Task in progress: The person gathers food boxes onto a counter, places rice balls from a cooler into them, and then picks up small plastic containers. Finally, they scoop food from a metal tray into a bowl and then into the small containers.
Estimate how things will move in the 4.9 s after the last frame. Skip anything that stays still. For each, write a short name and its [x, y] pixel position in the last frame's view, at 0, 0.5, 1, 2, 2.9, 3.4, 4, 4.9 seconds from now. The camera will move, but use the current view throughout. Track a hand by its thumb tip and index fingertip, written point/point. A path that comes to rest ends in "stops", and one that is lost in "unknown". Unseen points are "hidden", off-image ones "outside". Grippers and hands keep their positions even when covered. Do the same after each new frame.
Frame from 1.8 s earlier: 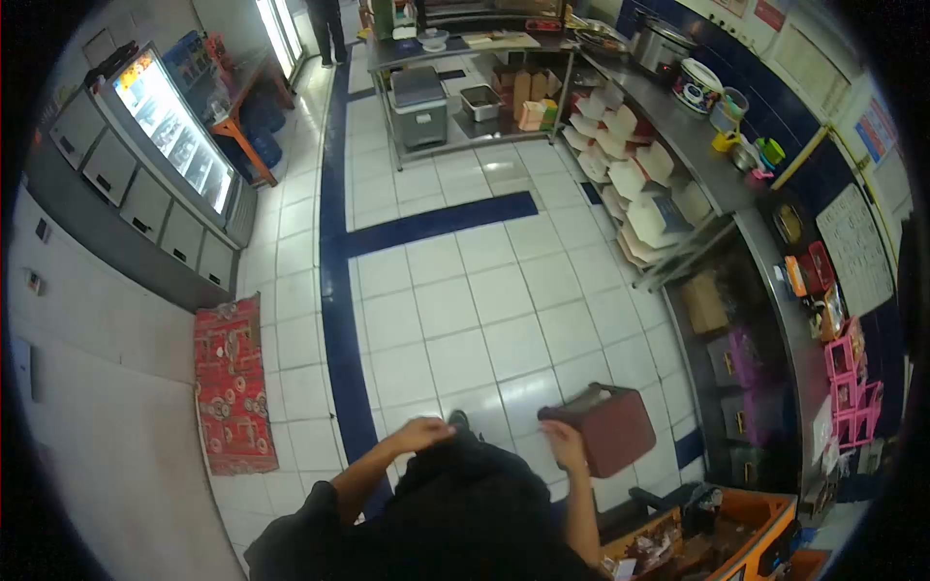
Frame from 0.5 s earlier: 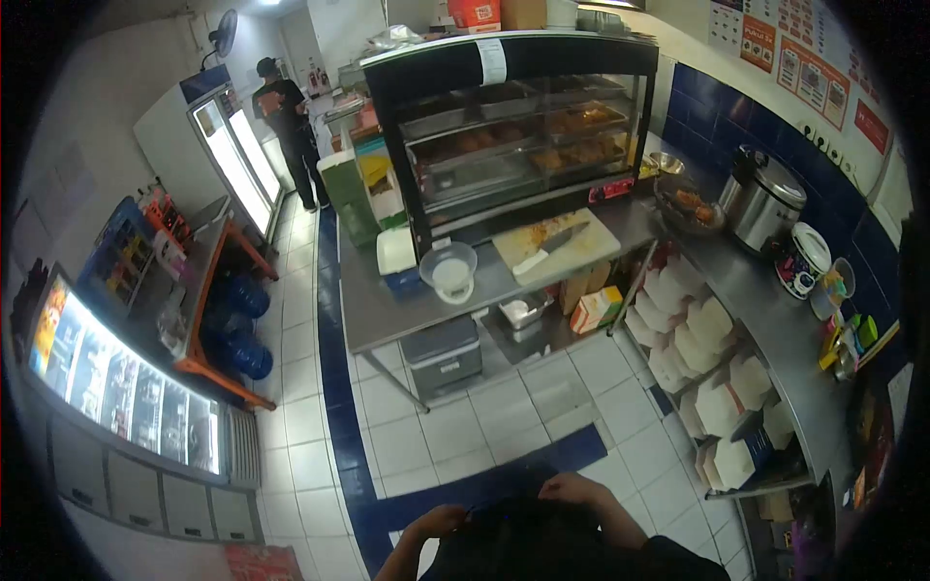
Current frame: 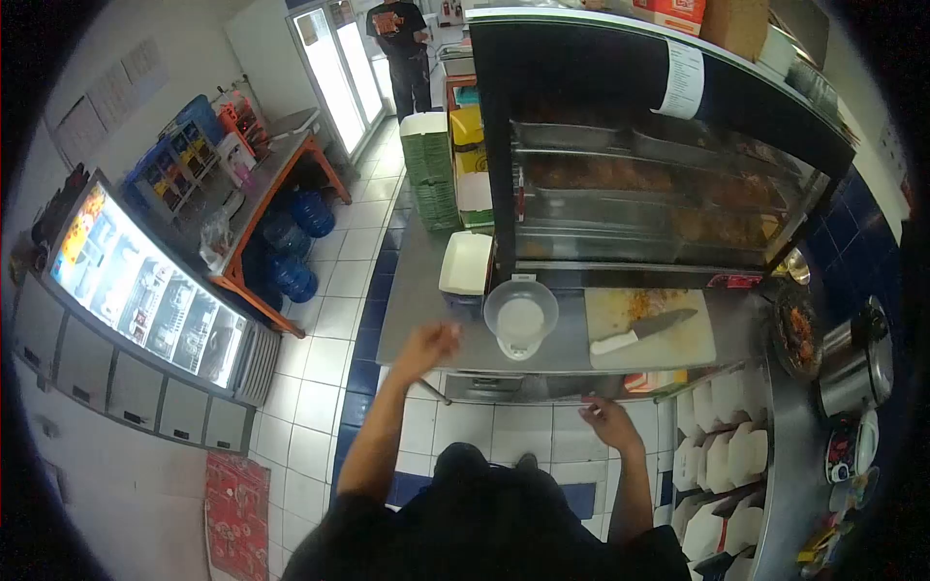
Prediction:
printed paper food box: [474, 193] [476, 183] [468, 163] [356, 104] [780, 448] [807, 479] [812, 470] [812, 470]
left hand: [456, 327]/[457, 335] [496, 205]/[492, 194] [489, 201]/[486, 192] [397, 140]/[393, 123] [757, 472]/[773, 457] [736, 438]/[733, 432] [708, 387]/[710, 381] [714, 365]/[721, 357]
right hand: [581, 414]/[583, 402] [552, 444]/[557, 442] [548, 433]/[552, 427] [632, 485]/[634, 477] [767, 473]/[762, 460] [787, 497]/[793, 495] [715, 444]/[716, 442] [782, 391]/[787, 390]

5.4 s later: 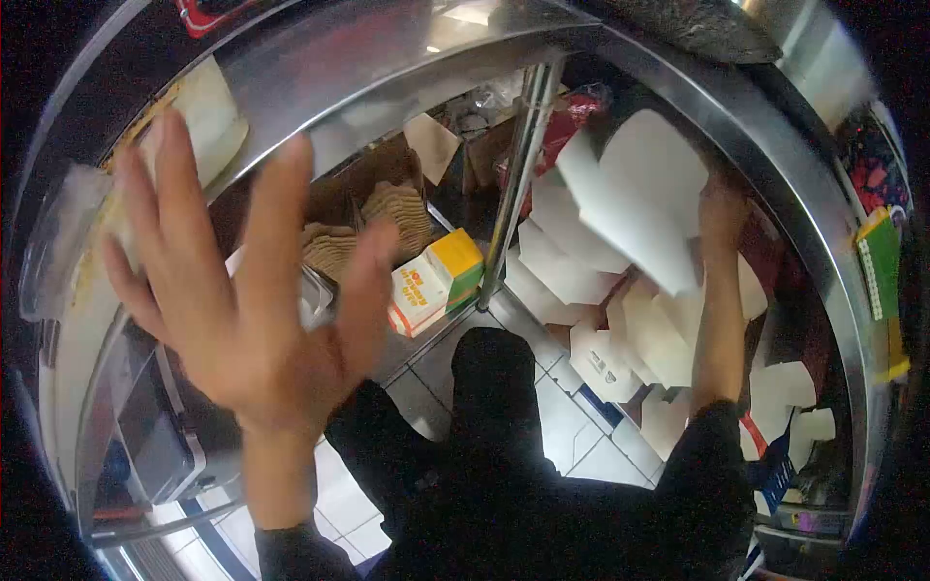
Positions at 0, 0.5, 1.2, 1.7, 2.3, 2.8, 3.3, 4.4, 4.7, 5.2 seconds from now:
tall stack of green and yellow food boxes: [639, 196] [657, 361] hidden hidden hidden hidden hidden hidden hidden hidden
left hand: [340, 223]/[269, 150] [489, 274]/[510, 286] unknown
right hand: [711, 177]/[713, 159] [755, 390]/[766, 364] unknown

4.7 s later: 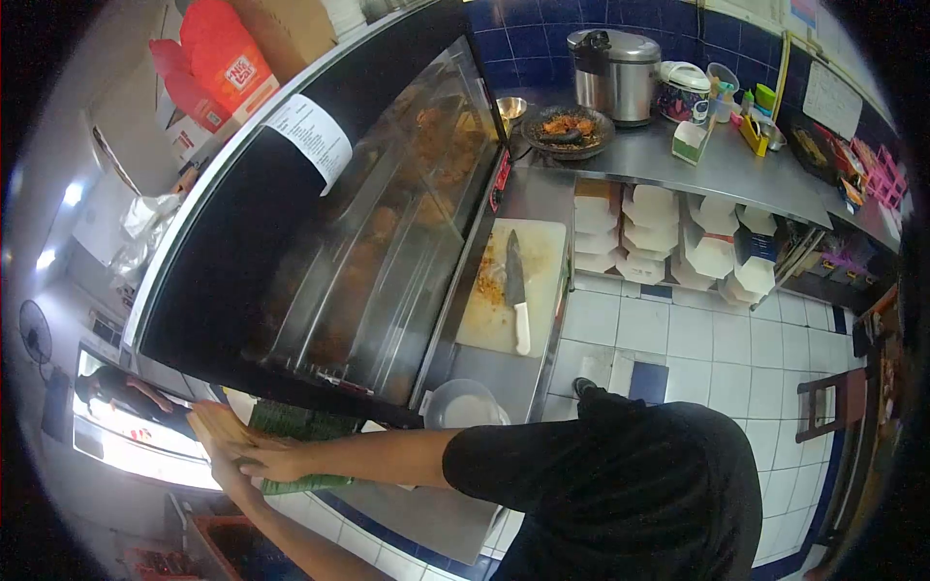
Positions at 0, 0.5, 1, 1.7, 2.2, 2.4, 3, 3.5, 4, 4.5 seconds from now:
tall stack of green and yellow food boxes: [276, 462] [269, 466] [292, 474] [305, 466] [305, 466] hidden hidden hidden hidden hidden
printed paper food box: hidden hidden [171, 485] [691, 224] [667, 125] [644, 124] [647, 114] [652, 102] [640, 138] [641, 141]
printed paper food box: hidden hidden hidden hidden [723, 162] [676, 122] [679, 125] [682, 107] [684, 122] [739, 102]
left hand: [215, 440]/[223, 435] [227, 460]/[234, 463] [180, 498]/[185, 501] [711, 255]/[697, 253] [668, 143]/[637, 121] [649, 143]/[626, 128] [660, 135]/[650, 123] [670, 121]/[654, 109] [633, 145]/[620, 144] [641, 147]/[641, 153]
right hand: [246, 470]/[224, 442] [235, 455]/[233, 429] [253, 449]/[239, 402] [716, 221]/[683, 226] [733, 184]/[714, 180] [685, 133]/[668, 134] [692, 150]/[684, 156] [724, 125]/[727, 118] [697, 133]/[701, 126] [776, 115]/[777, 112]

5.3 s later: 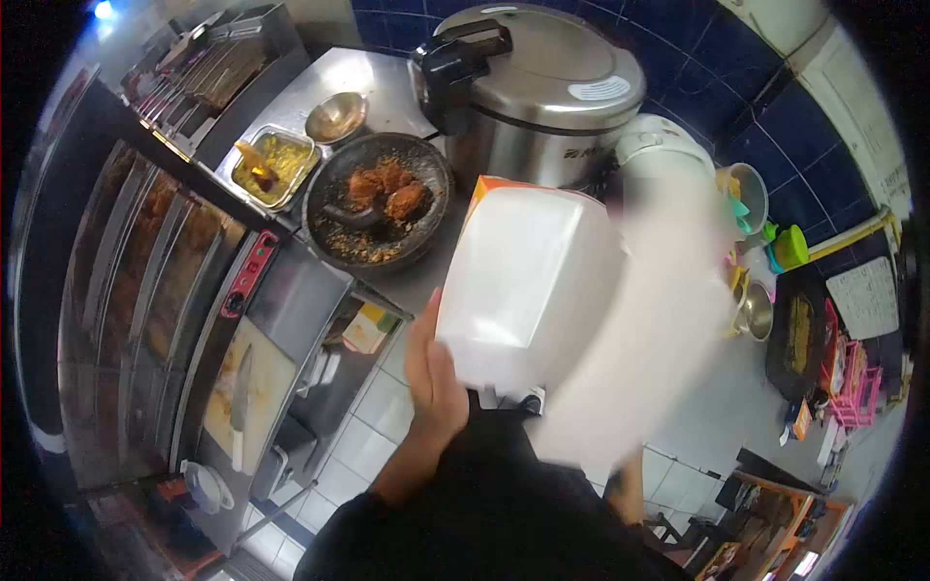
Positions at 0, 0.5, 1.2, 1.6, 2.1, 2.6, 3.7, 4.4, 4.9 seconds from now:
printed paper food box: [559, 298] [554, 318] [527, 290] stops
printed paper food box: hidden hidden hidden hidden hidden [681, 384] [586, 330] stops
printed paper food box: hidden hidden hidden hidden hidden hidden [718, 400] [755, 403] [679, 374]
printed paper food box: hidden hidden [648, 317] [702, 437] [655, 388] [688, 402] [698, 393] [768, 429] [703, 400]
left hand: [433, 341]/[434, 301] [418, 335]/[427, 309] [554, 367]/[554, 359] [623, 375]/[624, 372] [678, 407]/[674, 398] [699, 417]/[707, 394] [705, 465]/[716, 441] [736, 443]/[736, 420] [674, 397]/[676, 374]
right hand: [613, 381]/[626, 352] [604, 371]/[618, 345] [682, 355]/[687, 349] [727, 520]/[742, 507] [667, 441]/[691, 418] [678, 438]/[708, 411] [690, 456]/[704, 442] [746, 500]/[757, 492] [718, 445]/[733, 430]

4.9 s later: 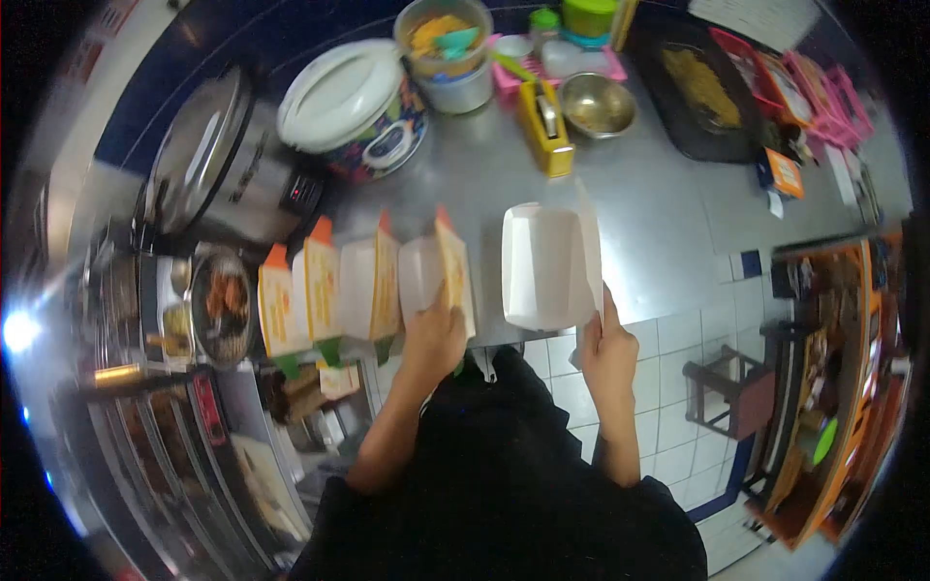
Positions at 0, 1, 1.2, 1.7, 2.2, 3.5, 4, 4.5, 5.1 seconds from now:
printed paper food box: [436, 280] [383, 400] [383, 400] hidden hidden hidden hidden hidden hidden
printed paper food box: [549, 266] [436, 427] [436, 427] hidden hidden hidden hidden hidden hidden
grey cooler lid: hidden [358, 525] [358, 525] [358, 525] [338, 535] [352, 577] stops
left hand: [456, 306]/[449, 277] [315, 517]/[328, 496] outside outside [375, 554]/[368, 554] [434, 539]/[436, 536] [431, 537]/[432, 534] [442, 527]/[444, 524] [405, 546]/[405, 545]
right hand: [592, 315]/[604, 281] [321, 542]/[305, 512] [298, 562]/[304, 564] [355, 538]/[362, 530] [333, 521]/[331, 504] [343, 509]/[337, 509] [336, 495]/[333, 493] [338, 490]/[332, 488] [340, 509]/[331, 507]

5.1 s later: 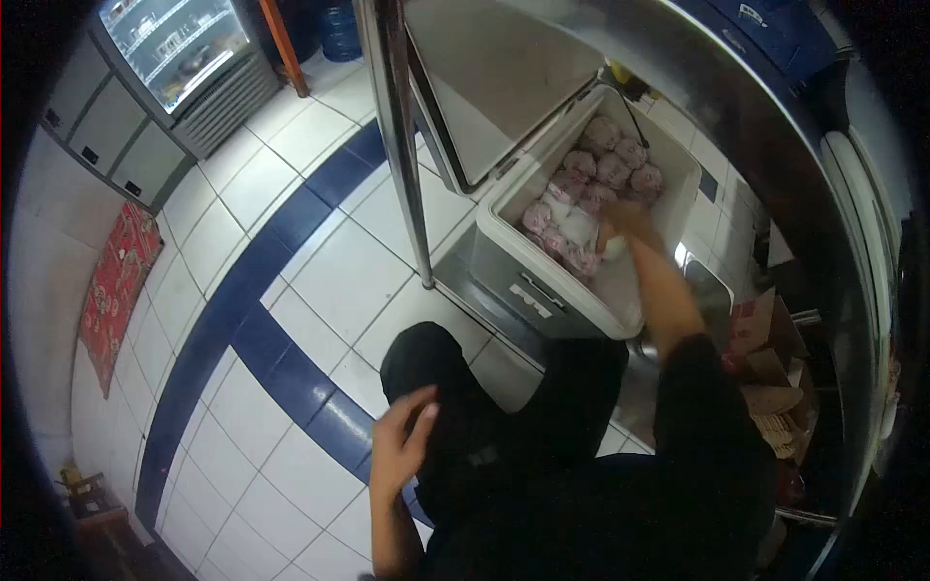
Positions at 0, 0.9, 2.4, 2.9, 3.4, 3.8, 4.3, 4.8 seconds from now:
white wrapped rice ball: [613, 244] [397, 463] [466, 375] [386, 470] [384, 453] [449, 374] [481, 458] [457, 473]
white wrapped rice ball: hidden hidden [553, 282] [423, 446] [415, 425] [487, 358] [525, 457] [504, 467]
white wrapped rice ball: hidden hidden hidden hidden hidden [590, 252] [501, 516] [484, 521]
left hand: [433, 404]/[430, 390] [347, 460]/[381, 431] [432, 365]/[481, 336] [347, 470]/[394, 423] [349, 457]/[384, 419] [414, 362]/[462, 339] [447, 442]/[506, 438] [418, 464]/[481, 450]
right hand: [604, 252]/[608, 220] [611, 219]/[627, 181] [565, 286]/[556, 244] [587, 209]/[597, 205] [583, 192]/[593, 196] [587, 281]/[604, 229] [584, 361]/[567, 353] [593, 214]/[594, 202]

